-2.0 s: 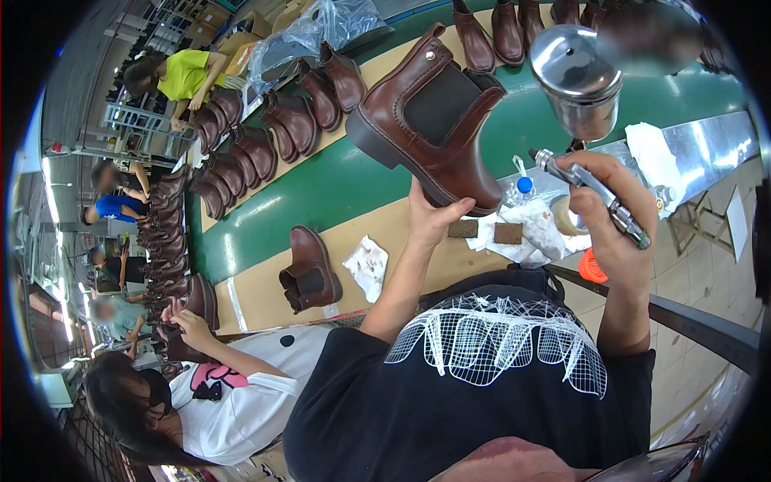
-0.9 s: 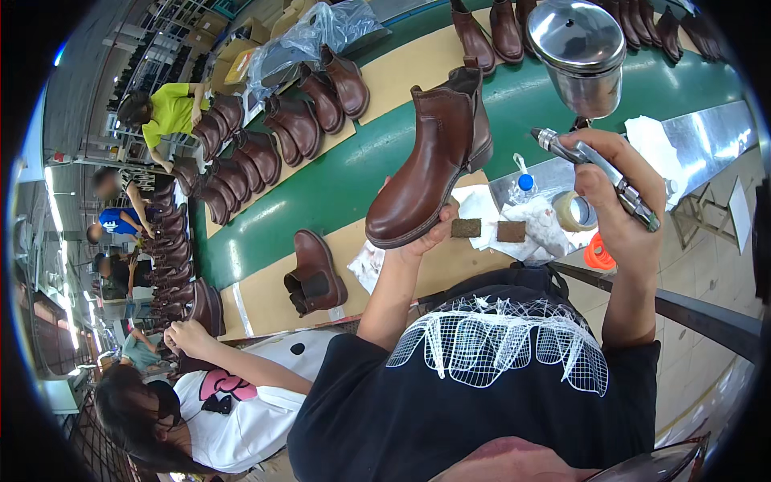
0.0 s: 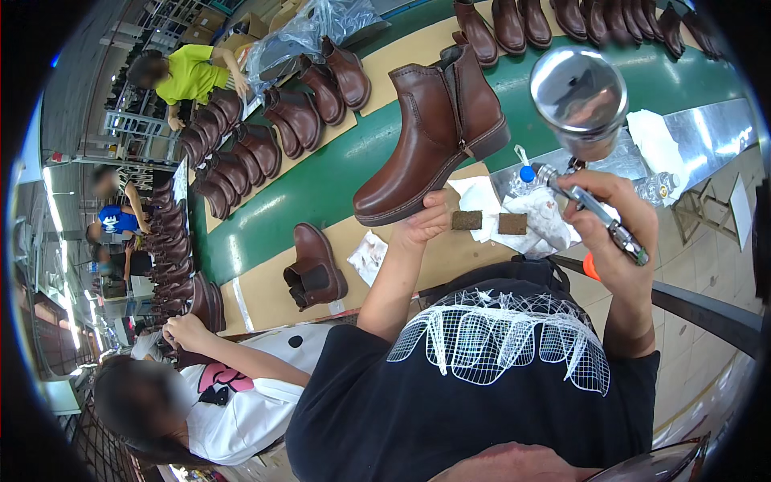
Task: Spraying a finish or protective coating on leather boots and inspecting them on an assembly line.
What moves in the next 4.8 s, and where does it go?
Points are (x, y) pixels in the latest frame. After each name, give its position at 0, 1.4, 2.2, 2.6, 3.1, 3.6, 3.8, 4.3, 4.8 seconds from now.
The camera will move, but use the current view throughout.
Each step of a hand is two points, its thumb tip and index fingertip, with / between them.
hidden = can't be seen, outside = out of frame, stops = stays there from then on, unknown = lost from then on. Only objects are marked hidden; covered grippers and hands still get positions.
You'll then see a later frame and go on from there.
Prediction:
brown leather ankle boot: (431, 139) (432, 126) (430, 113) (405, 95) (387, 55) (419, 8) (457, 14) (452, 22) (452, 22)
brown leather ankle boot: (347, 75) (347, 75) (347, 75) (347, 75) (347, 75) (347, 75) (347, 75) (347, 75) (357, 59)
metal spray gun with cup: (579, 166) (585, 136) (589, 142) (560, 161) (515, 163) (588, 132) (574, 120) (573, 116) (595, 126)
left hand: (416, 177)/(431, 182) (397, 163)/(448, 157) (425, 179)/(442, 156) (453, 184)/(426, 145) (442, 166)/(409, 133) (413, 72)/(438, 64) (443, 59)/(455, 67) (362, 103)/(371, 112) (361, 78)/(375, 84)
right hand: (568, 222)/(570, 188) (581, 191)/(577, 158) (583, 183)/(581, 157) (555, 206)/(556, 178) (517, 209)/(515, 176) (582, 154)/(578, 142) (571, 145)/(569, 134) (569, 137)/(568, 132) (596, 147)/(588, 139)

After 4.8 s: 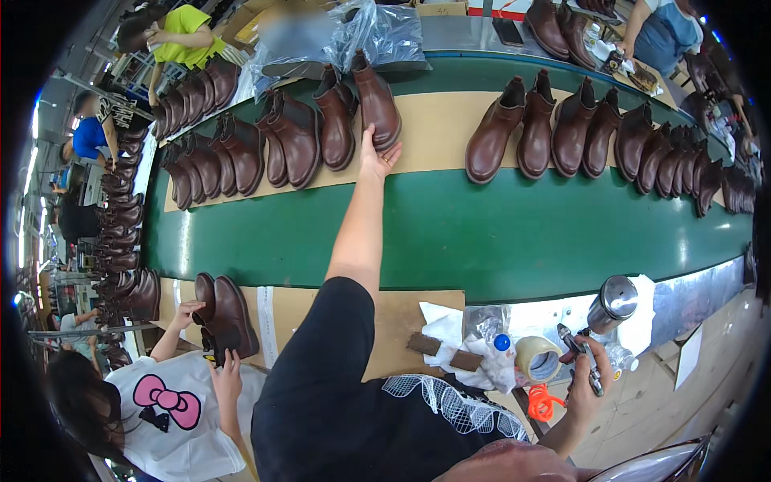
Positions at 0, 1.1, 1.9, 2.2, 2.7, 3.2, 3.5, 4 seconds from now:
brown leather ankle boot: (377, 106) (421, 321) (422, 345) (415, 342) (415, 348) (419, 393) (421, 413) (424, 411)
metal spray gun with cup: (590, 334) (577, 433) (510, 451) (514, 451) (575, 444) (546, 460) (545, 451) (515, 443)
left hand: (372, 125)/(383, 134) (437, 323)/(407, 275) (438, 343)/(417, 300) (425, 337)/(393, 288) (400, 331)/(404, 294) (383, 328)/(434, 325) (384, 334)/(440, 346) (380, 325)/(439, 332)
right hand: (579, 356)/(577, 342) (552, 458)/(560, 439) (479, 475)/(495, 459) (480, 476)/(496, 458) (544, 465)/(556, 442) (515, 475)/(531, 458) (514, 477)/(532, 457) (488, 476)/(505, 449)

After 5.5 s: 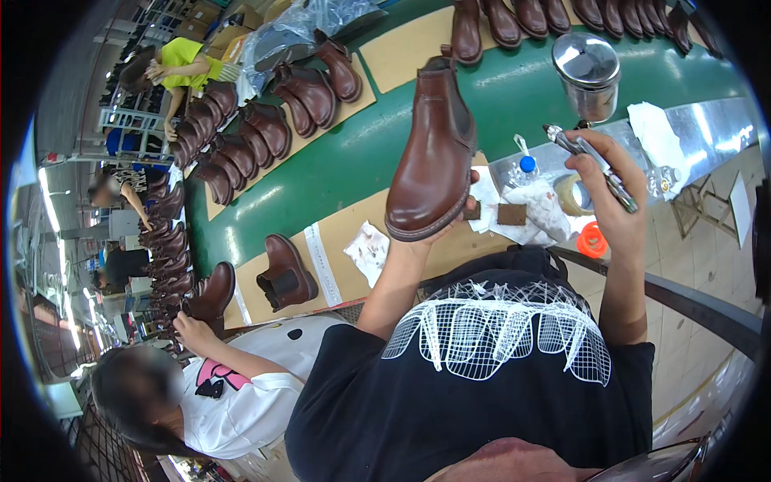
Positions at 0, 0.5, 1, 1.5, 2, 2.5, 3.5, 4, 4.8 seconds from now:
brown leather ankle boot: (432, 151) (437, 171) (465, 186) (460, 203) (464, 204) (463, 206) (467, 216) stops
metal spray gun with cup: (585, 130) (607, 181) (599, 188) (596, 189) (588, 190) stops
small brown abrasive pad: (512, 214) (512, 214) (512, 214) (512, 214) (512, 214) (510, 212) (483, 174) (478, 168) (477, 164)
left hand: (412, 164)/(458, 149) (408, 174)/(461, 161) (435, 201)/(491, 179) (443, 209)/(475, 199) (442, 211)/(464, 209) (418, 181)/(424, 182) (446, 177)/(445, 183) (440, 178)/(446, 185) (450, 181)/(454, 186)
right hand: (577, 159)/(575, 138) (594, 197)/(596, 183) (589, 208)/(597, 193) (584, 212)/(600, 199) (584, 241)/(606, 226) (520, 227)/(518, 204) (492, 192)/(490, 176) (491, 186)/(482, 171) (492, 185)/(483, 172)

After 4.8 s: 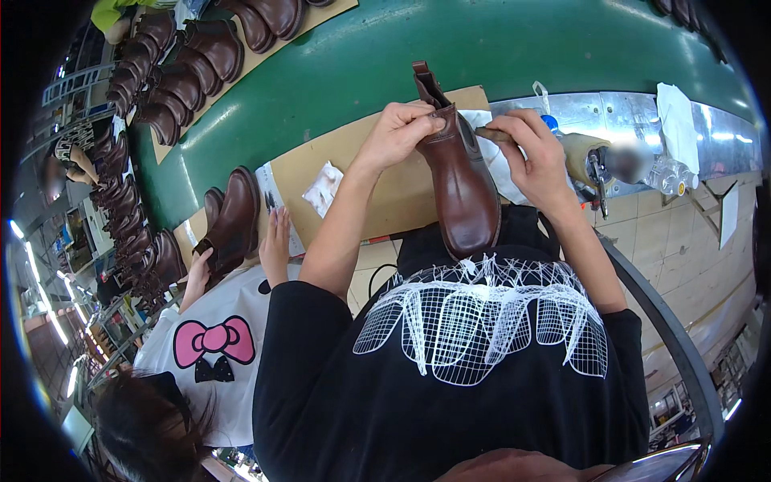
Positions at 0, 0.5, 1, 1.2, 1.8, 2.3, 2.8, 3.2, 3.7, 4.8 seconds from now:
brown leather ankle boot: (457, 169) (463, 175) (460, 168) (468, 161) (455, 157) (440, 134) (432, 78) (434, 74) (437, 71) (435, 64)
metal spray gun with cup: (604, 170) (604, 170) (604, 170) (604, 170) (597, 174) (626, 182) (669, 188) (659, 195) (652, 191) (661, 181)
small brown abrasive pad: (494, 135) (461, 148) (518, 154) (544, 178) (533, 161) stops
left hand: (439, 125)/(444, 131) (442, 123)/(450, 128) (441, 121)/(447, 120) (390, 116)/(398, 100) (425, 165)/(463, 154) (409, 143)/(462, 135) (394, 90)/(462, 78) (396, 86)/(462, 72) (398, 83)/(463, 71) (383, 73)/(463, 68)
right hand: (496, 143)/(489, 127) (484, 150)/(475, 135) (518, 166)/(518, 149) (538, 181)/(546, 164) (582, 213)/(595, 204) (606, 196)/(614, 193) (648, 229)/(663, 178) (612, 223)/(619, 175) (606, 214)/(615, 175) (615, 211)/(623, 173)

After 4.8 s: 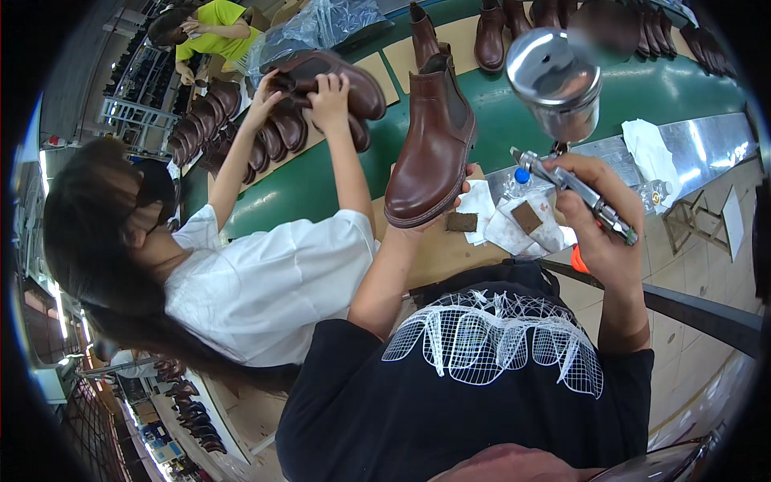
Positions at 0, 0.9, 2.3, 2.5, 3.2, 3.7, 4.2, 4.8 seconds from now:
brown leather ankle boot: (431, 142) (448, 79) (463, 26) stops
brown leather ankle boot: (424, 37) (424, 37) (422, 31) (409, 16) (418, 105) (430, 136) (434, 132) (432, 129)
metal spray gun with cup: (561, 154) (665, 174) (633, 174) (634, 168) (641, 175) (627, 137) (609, 153) (548, 183)
left hand: (400, 155)/(457, 148) (423, 94)/(459, 88) (425, 49)/(431, 60) (408, 44)/(412, 50) (450, 173)/(436, 139) (476, 214)/(435, 169) (481, 211)/(442, 168) (484, 210)/(443, 168)
right hand: (556, 203)/(553, 173) (663, 212)/(655, 194) (635, 223)/(624, 201) (635, 215)/(625, 195) (634, 231)/(627, 189) (607, 198)/(605, 158) (590, 211)/(594, 170) (535, 254)/(548, 201)

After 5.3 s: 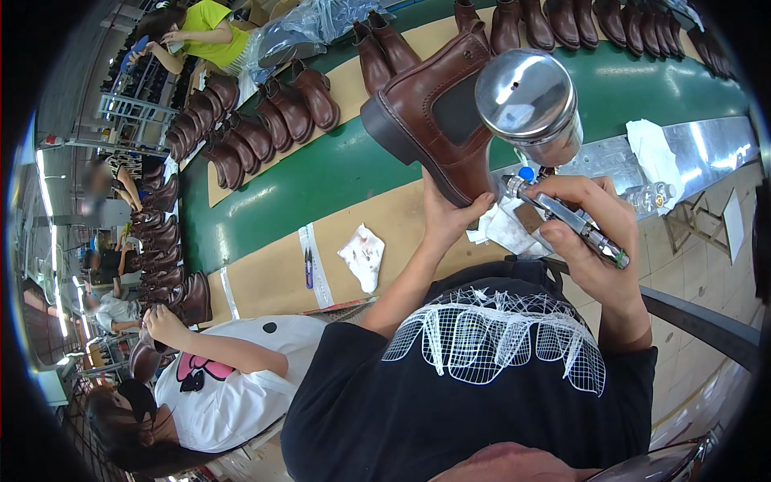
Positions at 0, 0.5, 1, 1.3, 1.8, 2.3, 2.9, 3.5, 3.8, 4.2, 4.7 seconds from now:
brown leather ankle boot: (436, 120) (433, 121) (438, 124) (443, 125) (460, 152) (464, 158) (466, 157) (468, 158) (448, 158) (466, 156) (460, 168)
metal spray gun with cup: (548, 175) (567, 162) (602, 145) (609, 141) (620, 144) (608, 142) (600, 162) (619, 162) (607, 182) (591, 203) (584, 204)
left hand: (491, 198)/(451, 153) (490, 199)/(452, 156) (489, 201)/(459, 164) (486, 203)/(465, 168) (431, 185)/(460, 167) (412, 172)/(472, 163) (423, 176)/(471, 175) (424, 177)/(472, 174) (405, 185)/(461, 172) (425, 197)/(474, 168) (441, 204)/(463, 182)
right hand: (538, 233)/(543, 195) (553, 208)/(561, 177) (588, 182)/(591, 156) (599, 175)/(597, 152) (609, 175)/(608, 154) (597, 179)/(600, 152) (590, 203)/(592, 176) (609, 197)/(606, 173) (599, 202)/(600, 187) (580, 221)/(599, 209) (574, 228)/(602, 215)

